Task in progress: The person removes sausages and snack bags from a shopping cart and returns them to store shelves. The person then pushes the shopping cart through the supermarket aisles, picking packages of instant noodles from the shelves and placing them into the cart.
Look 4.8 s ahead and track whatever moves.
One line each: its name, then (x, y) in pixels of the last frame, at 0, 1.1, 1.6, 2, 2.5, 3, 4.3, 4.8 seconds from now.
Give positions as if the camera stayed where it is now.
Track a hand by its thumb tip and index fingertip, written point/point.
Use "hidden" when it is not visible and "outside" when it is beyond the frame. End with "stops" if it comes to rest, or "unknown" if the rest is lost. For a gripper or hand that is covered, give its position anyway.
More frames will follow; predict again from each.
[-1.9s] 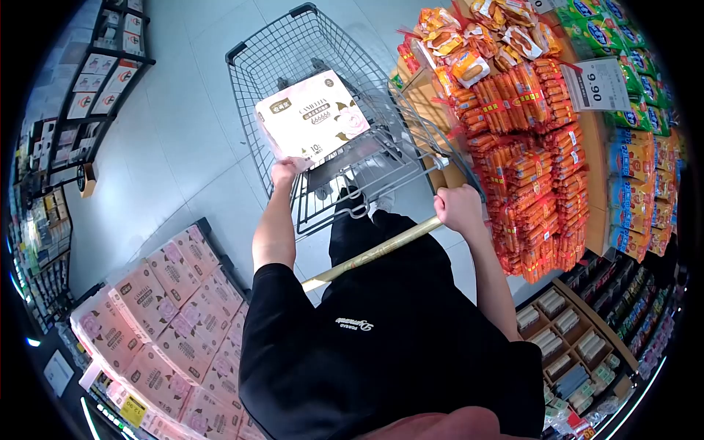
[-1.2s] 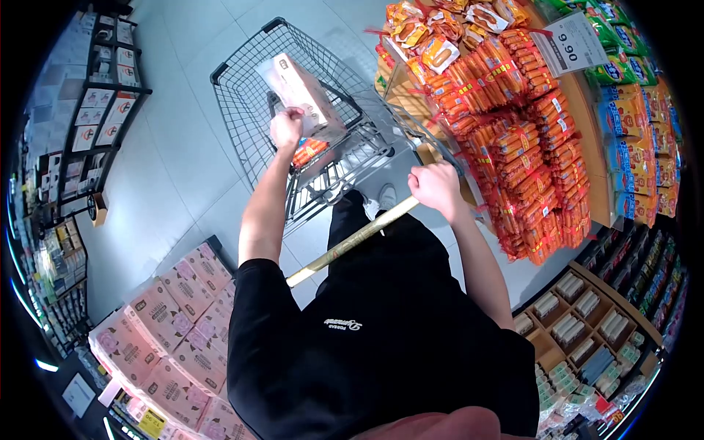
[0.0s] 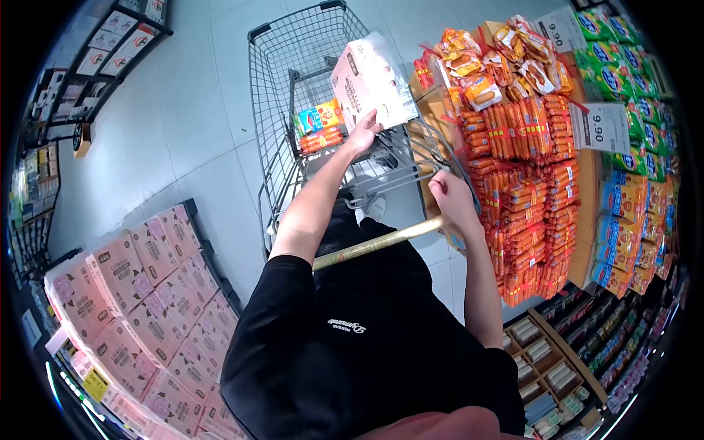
bundle of orange sausages: (321, 140) (327, 135) (328, 134) (324, 132) (311, 118) (530, 229) (547, 302) (549, 314)
left hand: (380, 126)/(375, 111) (321, 147)/(314, 131) (319, 146)/(314, 134) (315, 145)/(312, 130) (304, 118)/(298, 117) (491, 254)/(506, 225) (536, 305)/(543, 273) (502, 300)/(508, 287)
right hand: (429, 186)/(434, 188) (354, 146)/(358, 116) (356, 140)/(360, 116) (355, 139)/(355, 126) (381, 145)/(375, 133) (508, 242)/(513, 201) (523, 305)/(536, 279) (546, 311)/(550, 305)

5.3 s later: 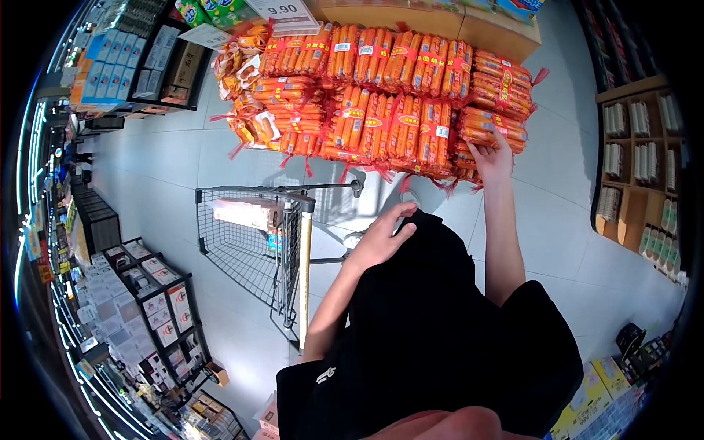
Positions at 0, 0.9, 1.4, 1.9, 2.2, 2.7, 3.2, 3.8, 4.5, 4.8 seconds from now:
wire shopping cart: (259, 244) (259, 244) (259, 244) (253, 249) (250, 249) (245, 246) (232, 246) (243, 249) stops
bundle of orange sausages: (494, 130) (400, 151) hidden hidden hidden hidden hidden hidden hidden hidden
yellow and blue snack bag: (275, 238) (275, 238) (275, 238) (275, 238) (279, 233) (278, 231) (259, 252) (185, 282) (253, 246) (266, 283)
left hand: (414, 227)/(414, 206) (342, 231)/(338, 232) (244, 279)/(253, 282) (275, 250)/(276, 252) (283, 251)/(283, 254) (280, 241)/(286, 245) (258, 256)/(258, 260) (215, 304)/(221, 306) (258, 277)/(262, 246) (283, 281)/(282, 265)
right hand: (495, 130)/(491, 129) (352, 167)/(350, 168) (273, 256)/(271, 255) (292, 277)/(287, 277) (290, 273)/(285, 275) (285, 267)/(280, 268) (272, 274)/(269, 274) (228, 269)/(228, 257) (274, 241)/(265, 212) (282, 283)/(273, 254)

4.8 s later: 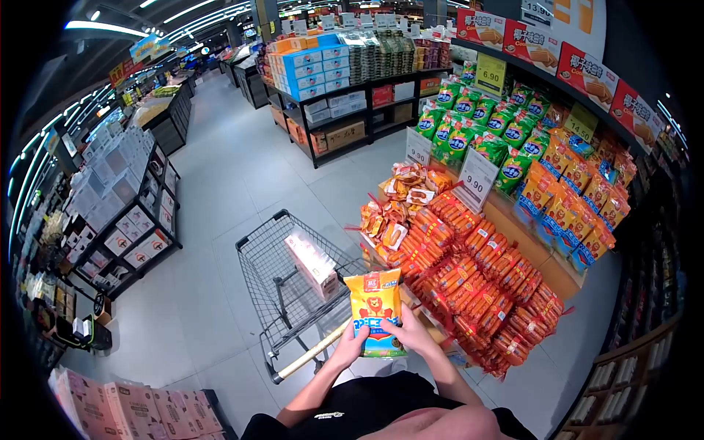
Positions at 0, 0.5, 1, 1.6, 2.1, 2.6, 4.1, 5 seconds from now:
wire shopping cart: (297, 286) (297, 286) (297, 286) (311, 283) (312, 284) (308, 283) (275, 255) (277, 219)
yellow and blue snack bag: (376, 312) (385, 339) (449, 327) (596, 233) (594, 244) (600, 239) hidden hidden
left hand: (367, 325)/(369, 317) (375, 355)/(374, 331) (424, 344)/(426, 324) (345, 314)/(336, 310) (350, 310)/(345, 314) (331, 324)/(326, 327) (271, 300)/(270, 310) (254, 261)/(253, 269)
right hand: (380, 322)/(385, 303) (387, 351)/(395, 332) (445, 339)/(453, 321) (595, 235)/(601, 233) (579, 247)/(584, 248) (474, 257)/(472, 252) (339, 290)/(339, 287) (318, 257)/(324, 255)

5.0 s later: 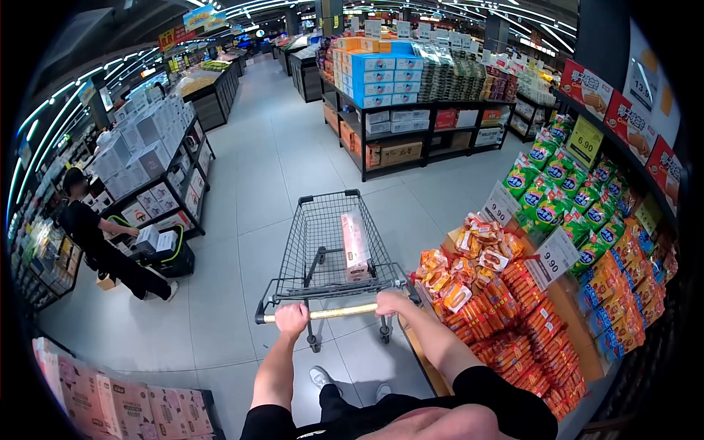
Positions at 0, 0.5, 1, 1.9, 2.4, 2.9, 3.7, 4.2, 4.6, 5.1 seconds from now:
wire shopping cart: (332, 253) (306, 227) (304, 209) (335, 164) (336, 149) (317, 133) (311, 119) (321, 110) (319, 108) (309, 103)
left hand: (302, 306)/(299, 313) (290, 270)/(287, 276) (285, 251)/(283, 256) (304, 203)/(302, 208) (309, 190)/(307, 196) (303, 170)/(301, 175) (299, 151)/(296, 159) (313, 144)/(307, 149) (301, 150)/(296, 151) (295, 140)/(292, 143)
right hand: (379, 316)/(386, 314) (360, 295)/(364, 291) (343, 287)/(351, 284) (357, 231)/(358, 231) (363, 207)/(363, 205) (352, 178)/(352, 176) (342, 155)/(341, 155) (349, 143)/(349, 144) (348, 137)/(347, 137) (338, 130)/(337, 130)

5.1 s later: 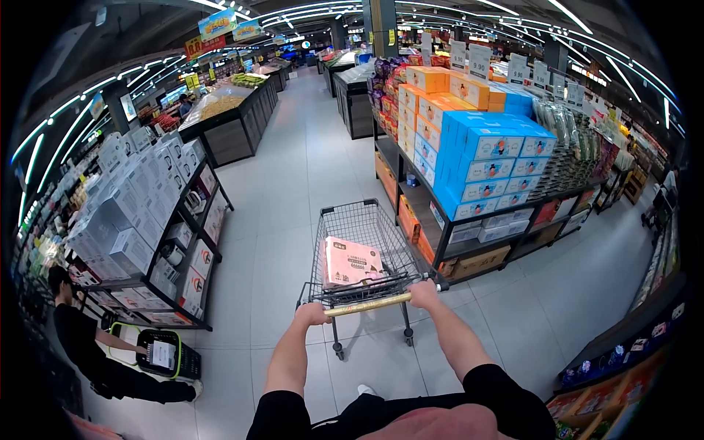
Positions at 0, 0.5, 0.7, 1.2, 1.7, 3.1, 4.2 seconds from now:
wire shopping cart: (361, 255) (346, 230) (344, 220) (345, 197) (336, 179) (319, 138) (315, 121)
left hand: (329, 323)/(323, 319) (320, 292)/(316, 287) (320, 279)/(316, 277) (323, 247)/(317, 246) (313, 224)/(310, 225) (300, 162)/(299, 164) (297, 140)/(296, 141)
right hand: (413, 301)/(412, 297) (397, 271)/(398, 265) (395, 261)/(398, 258) (393, 228)/(393, 230) (377, 204)/(373, 206) (346, 157)/(345, 159) (334, 135)/(334, 134)

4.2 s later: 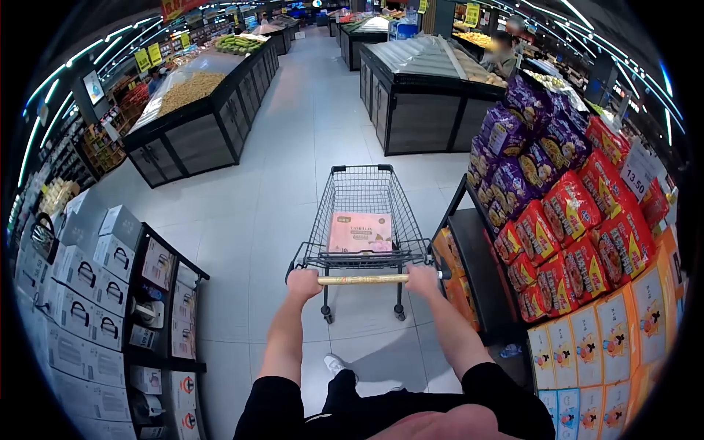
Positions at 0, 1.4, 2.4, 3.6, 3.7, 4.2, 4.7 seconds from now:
wire shopping cart: (363, 222) (378, 144) (365, 128) (388, 125) (393, 123) (412, 117) (413, 111)
left hand: (316, 283)/(313, 282) (345, 178)/(344, 178) (330, 146)/(330, 145) (348, 133)/(346, 132) (352, 132)/(351, 130) (370, 124)/(369, 123) (372, 116)/(371, 115)
right hand: (410, 281)/(410, 275) (414, 184)/(415, 181) (384, 171)/(386, 168) (396, 177)/(397, 180) (399, 171)/(400, 175) (417, 159)/(419, 159) (407, 142)/(411, 142)

